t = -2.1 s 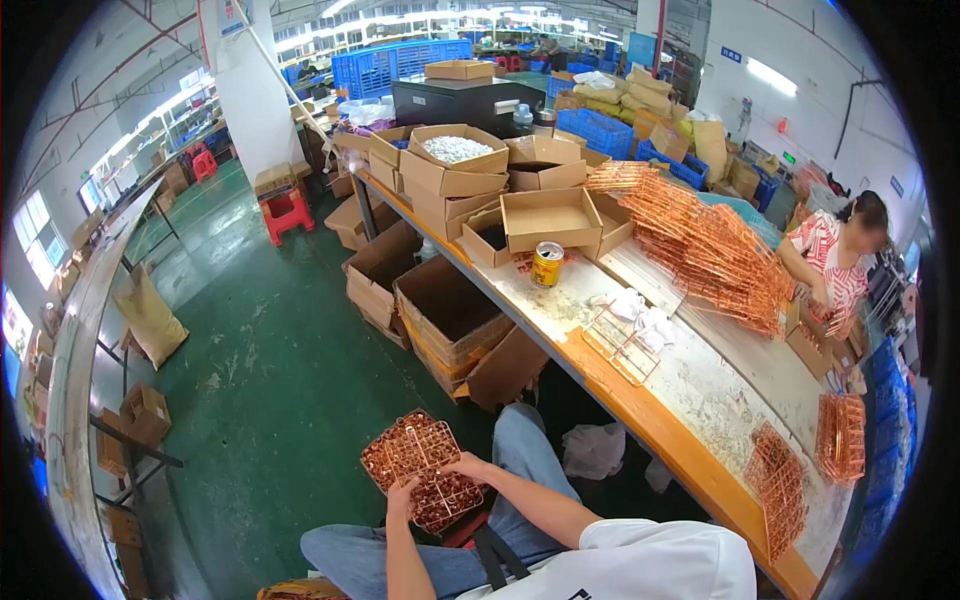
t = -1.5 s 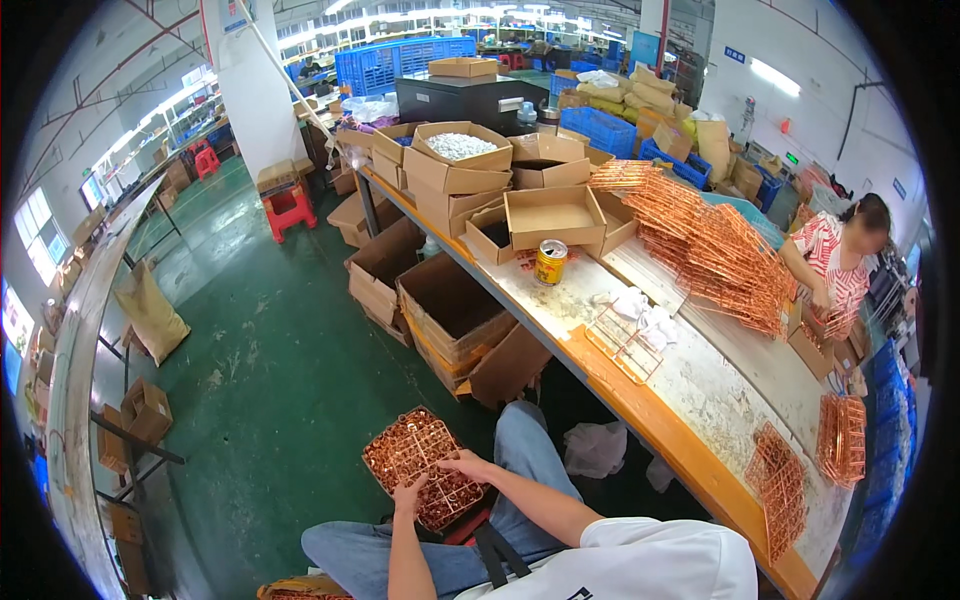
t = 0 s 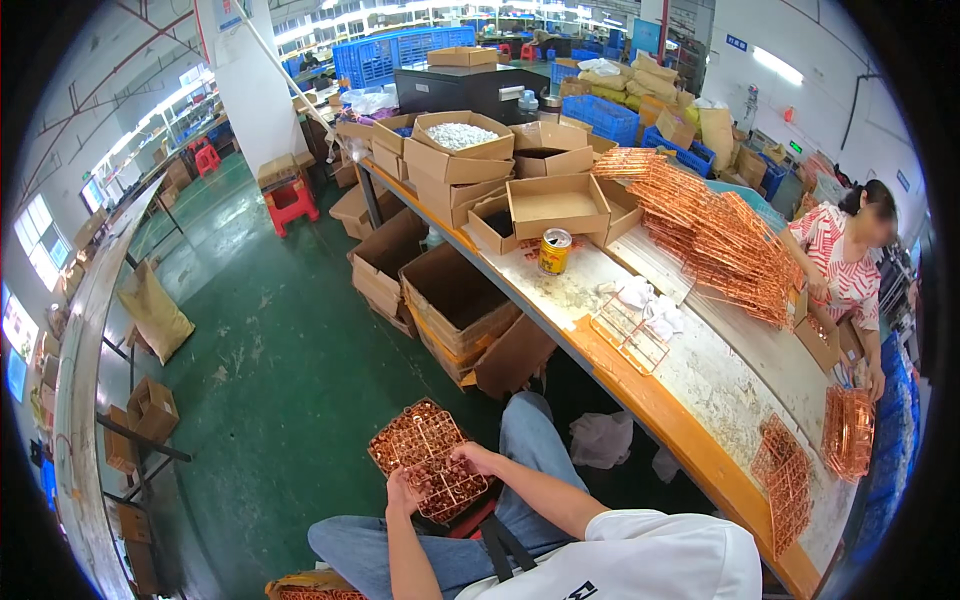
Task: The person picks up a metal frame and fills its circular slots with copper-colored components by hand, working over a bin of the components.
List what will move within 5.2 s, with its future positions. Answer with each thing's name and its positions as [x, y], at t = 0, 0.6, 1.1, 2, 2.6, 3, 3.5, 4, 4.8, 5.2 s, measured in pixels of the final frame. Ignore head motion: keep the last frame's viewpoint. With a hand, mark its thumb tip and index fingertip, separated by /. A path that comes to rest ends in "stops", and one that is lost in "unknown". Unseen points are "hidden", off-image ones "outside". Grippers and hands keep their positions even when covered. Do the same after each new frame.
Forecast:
copper-colored grid frame: [432, 462] [434, 464] [434, 464] [433, 470] [427, 478] [428, 481] [437, 470] [440, 468] [447, 479] [429, 481]
left hand: [403, 467]/[417, 468] [425, 476]/[426, 479] [415, 470]/[418, 474] [400, 469]/[404, 478] [397, 478]/[412, 497] [400, 482]/[409, 492] [418, 472]/[423, 482] [407, 477]/[414, 494] [406, 475]/[416, 490] [379, 485]/[391, 497]
right hand: [452, 458]/[450, 458] [448, 450]/[446, 453] [449, 455]/[442, 454] [444, 449]/[441, 455] [437, 459]/[438, 464] [434, 463]/[440, 467] [451, 467]/[450, 470] [447, 470]/[455, 476] [467, 448]/[472, 468] [451, 459]/[470, 471]

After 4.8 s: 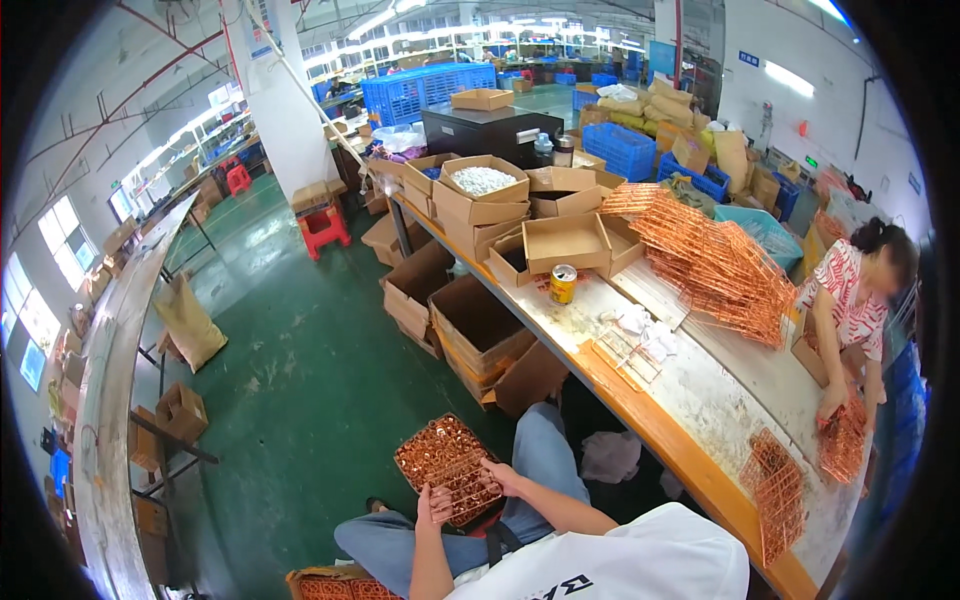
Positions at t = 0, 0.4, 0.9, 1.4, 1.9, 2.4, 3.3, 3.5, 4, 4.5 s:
left hand: [426, 481]/[434, 493] [401, 489]/[411, 499] [416, 487]/[426, 500] [421, 482]/[443, 494] [444, 489]/[441, 488] stops
right hand: [481, 457]/[484, 475] [466, 466]/[484, 479] [475, 458]/[472, 473] [466, 470]/[475, 476] [465, 477]/[465, 479] [468, 470]/[468, 480] [463, 473]/[467, 480] [463, 472]/[466, 480] [460, 475]/[464, 482] [465, 481]/[464, 484]

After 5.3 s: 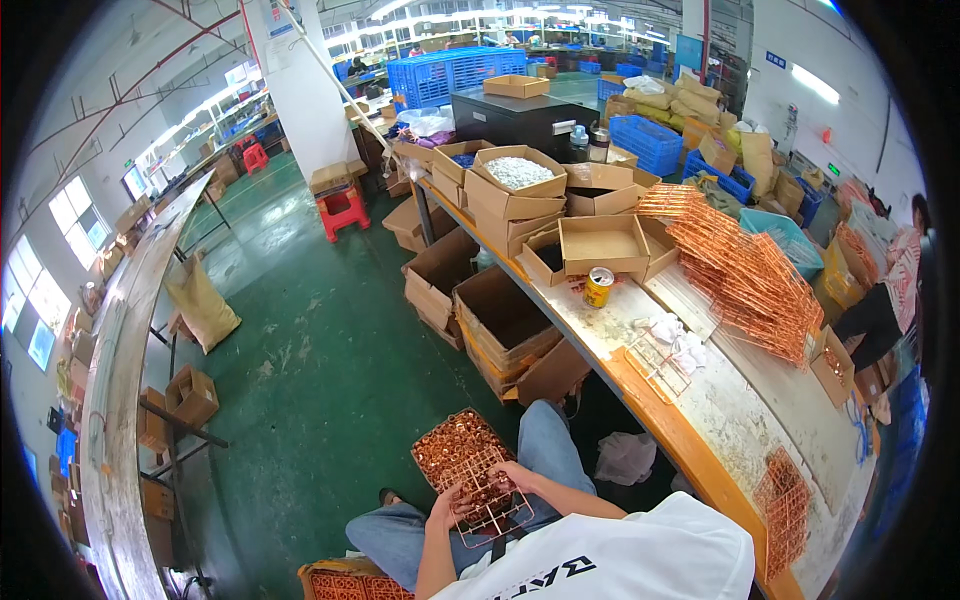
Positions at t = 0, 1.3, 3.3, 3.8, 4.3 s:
copper-colored grid frame: [483, 496] [481, 498] [467, 452] [454, 439] [435, 430]
left hand: [460, 485]/[462, 490] [458, 489]/[460, 490] [444, 445]/[444, 447] [428, 444]/[430, 444] [416, 430]/[419, 436]
right hand: [490, 473]/[496, 480] [489, 472]/[491, 477] [484, 422]/[493, 429] [460, 407]/[468, 412] [438, 393]/[442, 400]

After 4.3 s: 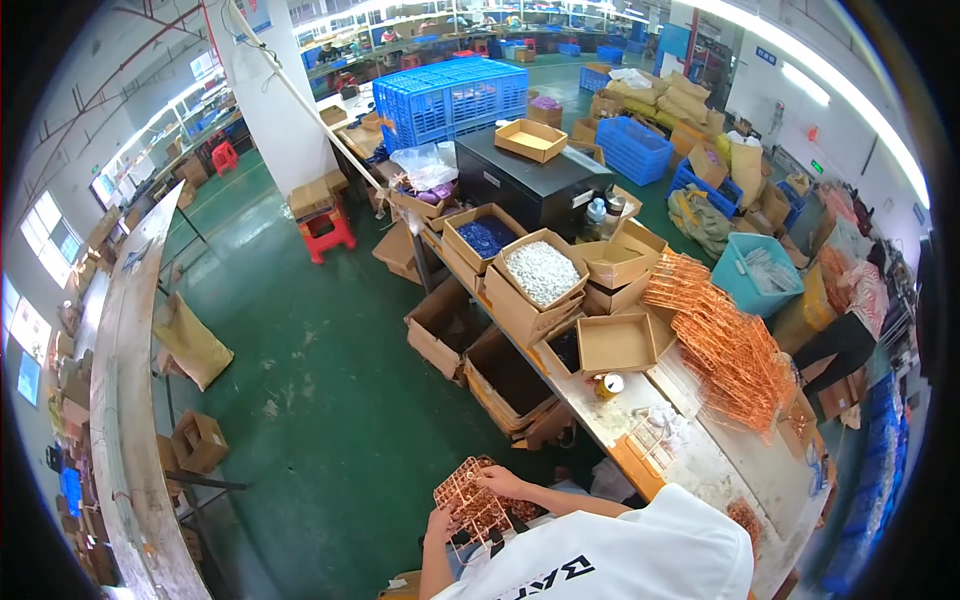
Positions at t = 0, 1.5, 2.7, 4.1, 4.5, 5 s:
copper-colored grid frame: [474, 505] [486, 501] [496, 499] [486, 513] [500, 528] [498, 543]
left hand: [455, 503]/[457, 505] [474, 490]/[484, 497] [485, 497]/[485, 494] [477, 510]/[479, 508] [486, 517]/[488, 518] [479, 532]/[481, 531]
right hand: [477, 482]/[480, 486] [477, 487]/[477, 494] [501, 486]/[503, 500] [485, 498]/[487, 504] [513, 494]/[511, 496] [499, 487]/[498, 489]

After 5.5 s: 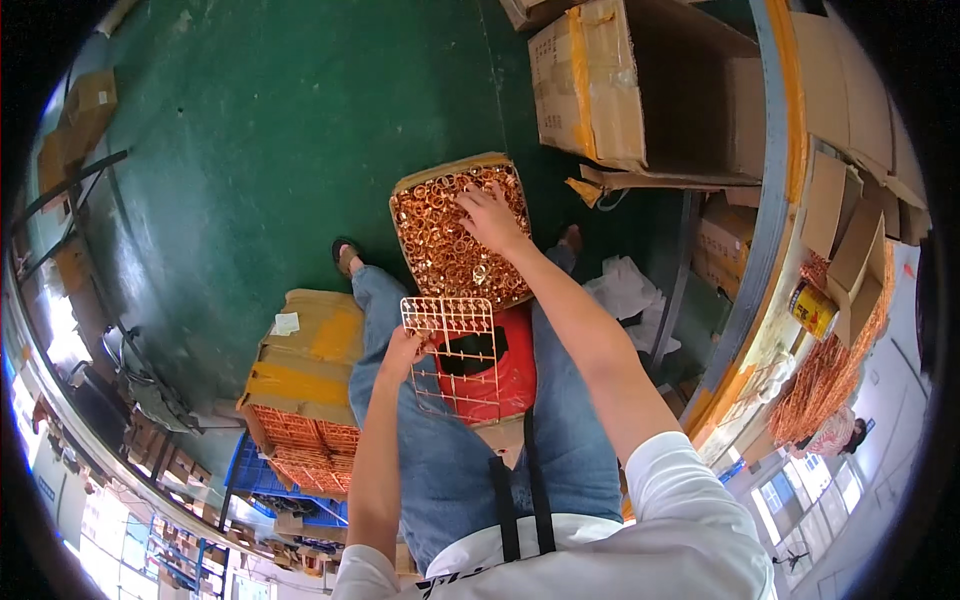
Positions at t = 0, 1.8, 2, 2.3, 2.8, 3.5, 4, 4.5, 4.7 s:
copper-colored grid frame: [451, 354] [547, 302] [596, 297] [722, 332] [717, 364] [757, 438] [733, 463] [839, 382] hidden
left hand: [428, 329]/[431, 328] [298, 388]/[331, 348] [415, 317]/[398, 281] [497, 268]/[470, 238] [508, 273]/[493, 249] [440, 307]/[439, 292] [515, 271]/[506, 270] [571, 295]/[560, 301] [577, 280]/[565, 283]
right hand: [465, 217]/[463, 201] [589, 288]/[575, 290] [666, 299]/[645, 298] [766, 327]/[754, 323] [757, 372]/[747, 369] [739, 466]/[742, 457] [726, 487]/[727, 477] [840, 408]/[836, 405] [765, 446]/[762, 446]

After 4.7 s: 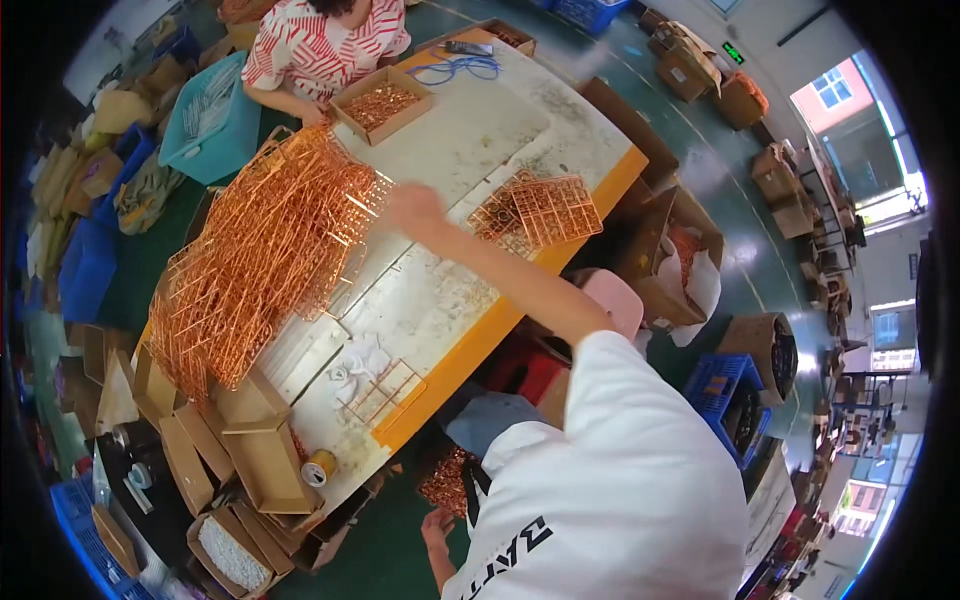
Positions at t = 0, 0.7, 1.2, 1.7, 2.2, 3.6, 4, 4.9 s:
copper-colored frame with rings: [528, 211] [536, 217] [418, 511] [416, 571] [417, 563] [405, 585] [435, 592] [444, 593]
left hand: [436, 517]/[441, 512] [406, 517]/[410, 514] [417, 532]/[411, 513] [441, 575]/[425, 569] [440, 570]/[435, 572] [440, 575]/[438, 577] [457, 583]/[456, 584] [470, 580]/[462, 584]
right hand: [381, 215]/[386, 204] [551, 231]/[564, 209] [469, 494]/[462, 493] [437, 560]/[426, 551] [418, 449]/[415, 444] [426, 568]/[422, 561] [441, 574]/[440, 563] [454, 573]/[452, 570]

